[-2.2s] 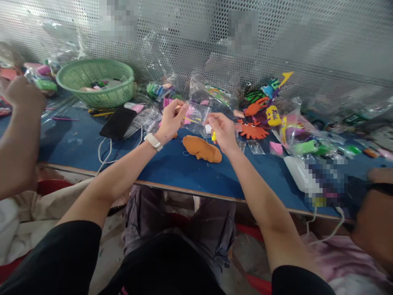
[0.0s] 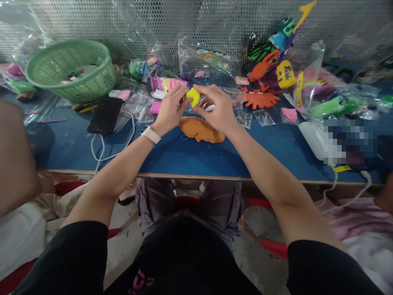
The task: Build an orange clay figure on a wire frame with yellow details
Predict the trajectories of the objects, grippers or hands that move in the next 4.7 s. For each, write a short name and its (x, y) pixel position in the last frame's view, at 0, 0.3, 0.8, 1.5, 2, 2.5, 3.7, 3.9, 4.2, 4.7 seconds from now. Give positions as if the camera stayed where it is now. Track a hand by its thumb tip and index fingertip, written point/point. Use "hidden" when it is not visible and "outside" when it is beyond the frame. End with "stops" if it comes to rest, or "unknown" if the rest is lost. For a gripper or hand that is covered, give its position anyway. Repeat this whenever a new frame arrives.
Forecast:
yellow clay lump: (193, 97) (197, 98) (197, 99) (195, 106) (200, 108) (233, 84) (214, 103) (209, 106) hidden hidden
yellow clay lump: hidden hidden hidden hidden hidden (174, 91) (191, 109) (184, 107) (182, 107) (177, 103)
left hand: (194, 96)/(190, 101) (195, 100)/(196, 104) (197, 103)/(198, 100) (201, 103)/(190, 112) (195, 95)/(189, 110) (181, 87)/(181, 91) (192, 101)/(197, 100) (193, 108)/(195, 102) (193, 103)/(194, 104) (188, 93)/(179, 109)
right hand: (188, 109)/(190, 89) (192, 106)/(192, 95) (194, 100)/(195, 102) (191, 107)/(196, 111) (193, 105)/(196, 111) (244, 65)/(230, 65) (212, 84)/(204, 79) (208, 86)/(203, 75) (207, 89)/(200, 73) (195, 137)/(195, 121)

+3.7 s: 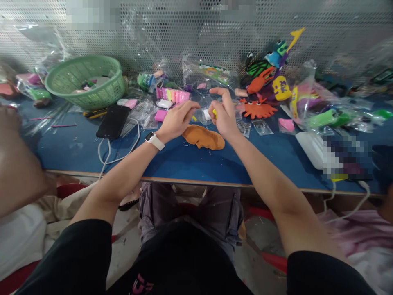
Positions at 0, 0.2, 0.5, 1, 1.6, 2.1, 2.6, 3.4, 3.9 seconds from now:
orange clay figure on wire frame: (204, 138) (204, 138) (204, 138) (201, 136) (201, 131) (223, 106) (224, 105) (220, 109) (220, 108)
yellow clay lump: (193, 118) (187, 115) (185, 115) (180, 112) hidden hidden hidden hidden (189, 133)
left hand: (194, 111)/(199, 109) (195, 117)/(197, 111) (195, 112)/(196, 113) (191, 104)/(182, 117) (180, 107)/(185, 109) (188, 121)/(191, 126) (197, 129)/(186, 136) (195, 127)/(191, 135) (190, 137)/(197, 144)
right hand: (212, 96)/(206, 91) (209, 98)/(204, 88) (208, 100)/(202, 86) (197, 144)/(197, 128) (199, 139)/(195, 120) (229, 103)/(212, 99) (234, 98)/(215, 99) (230, 101)/(218, 103) (228, 100)/(212, 101)

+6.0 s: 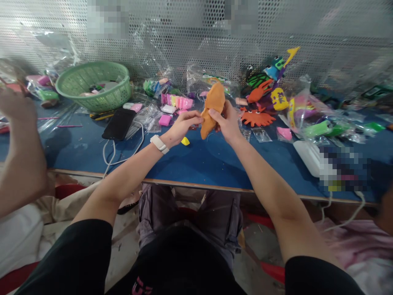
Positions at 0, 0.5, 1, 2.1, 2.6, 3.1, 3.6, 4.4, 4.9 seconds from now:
orange clay figure on wire frame: (212, 109) (208, 112) (208, 114) (202, 112) (202, 111) (203, 114) stops
left hand: (205, 118)/(200, 121) (205, 110)/(200, 118) (206, 108)/(200, 121) (204, 108)/(201, 116) (205, 110)/(202, 114) (203, 105)/(200, 114) (205, 110)/(201, 116) (206, 116)/(205, 116) (205, 112)/(203, 118)
right hand: (210, 106)/(212, 105) (205, 115)/(208, 109) unknown

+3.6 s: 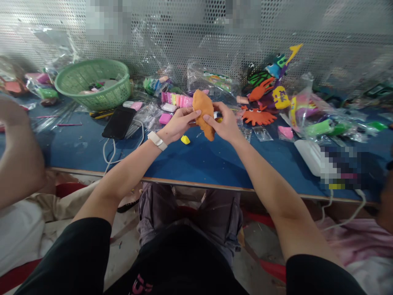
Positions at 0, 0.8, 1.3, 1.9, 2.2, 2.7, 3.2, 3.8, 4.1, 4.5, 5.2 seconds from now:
orange clay figure on wire frame: (204, 114) (205, 114) (204, 115) (197, 99) (196, 96) (201, 94) (199, 94) (189, 89) stops
yellow clay lump: hidden hidden hidden hidden hidden (224, 119) (217, 119) (208, 120) (210, 119) (216, 118) (207, 125)
left hand: (205, 109)/(202, 115) (207, 115)/(205, 114) (206, 111)/(204, 116) (188, 96)/(191, 100) (185, 92)/(188, 97) (199, 99)/(192, 108) (199, 98)/(193, 103) (188, 93)/(184, 102) (189, 93)/(184, 100) (193, 98)/(190, 100) (190, 98)/(189, 97)

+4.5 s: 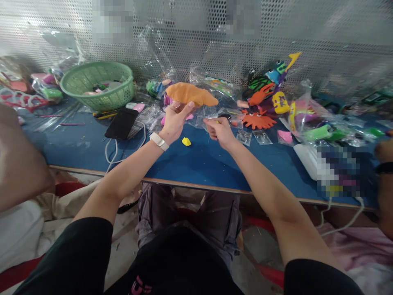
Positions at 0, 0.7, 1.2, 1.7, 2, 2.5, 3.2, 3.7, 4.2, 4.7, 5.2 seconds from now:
orange clay figure on wire frame: (192, 95) (189, 94) (188, 95) (192, 98) (195, 99) (196, 101) (194, 99) (195, 101) (192, 100) (195, 101) (198, 101)
yellow clay lump: (217, 121) (209, 128) (215, 115) (209, 117) stops
left hand: (195, 101)/(192, 103) (193, 101)/(191, 100) (193, 100)/(190, 101) (198, 104)/(194, 106) (203, 109)/(198, 109) (203, 111)/(200, 110) (203, 108)/(197, 108) (204, 112)/(200, 110) (199, 108)/(196, 107) (201, 109)/(198, 108) (203, 111)/(200, 109)
right hand: (199, 116)/(217, 127) (200, 117)/(200, 118) (210, 111)/(207, 114) (205, 110)/(203, 120) (199, 115)/(202, 120) (201, 115)/(199, 121) (210, 108)/(199, 117) (204, 113)/(198, 119) (214, 105)/(201, 118) (207, 110)/(200, 118) (208, 110)/(204, 114)

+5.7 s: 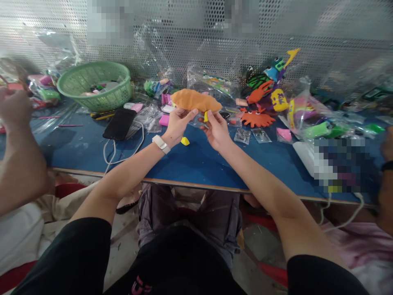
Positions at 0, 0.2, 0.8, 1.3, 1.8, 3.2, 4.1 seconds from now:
right hand: (206, 107)/(206, 114) (209, 104)/(205, 114) (200, 112)/(202, 114) (205, 109)/(204, 114) (201, 111)/(199, 117) stops

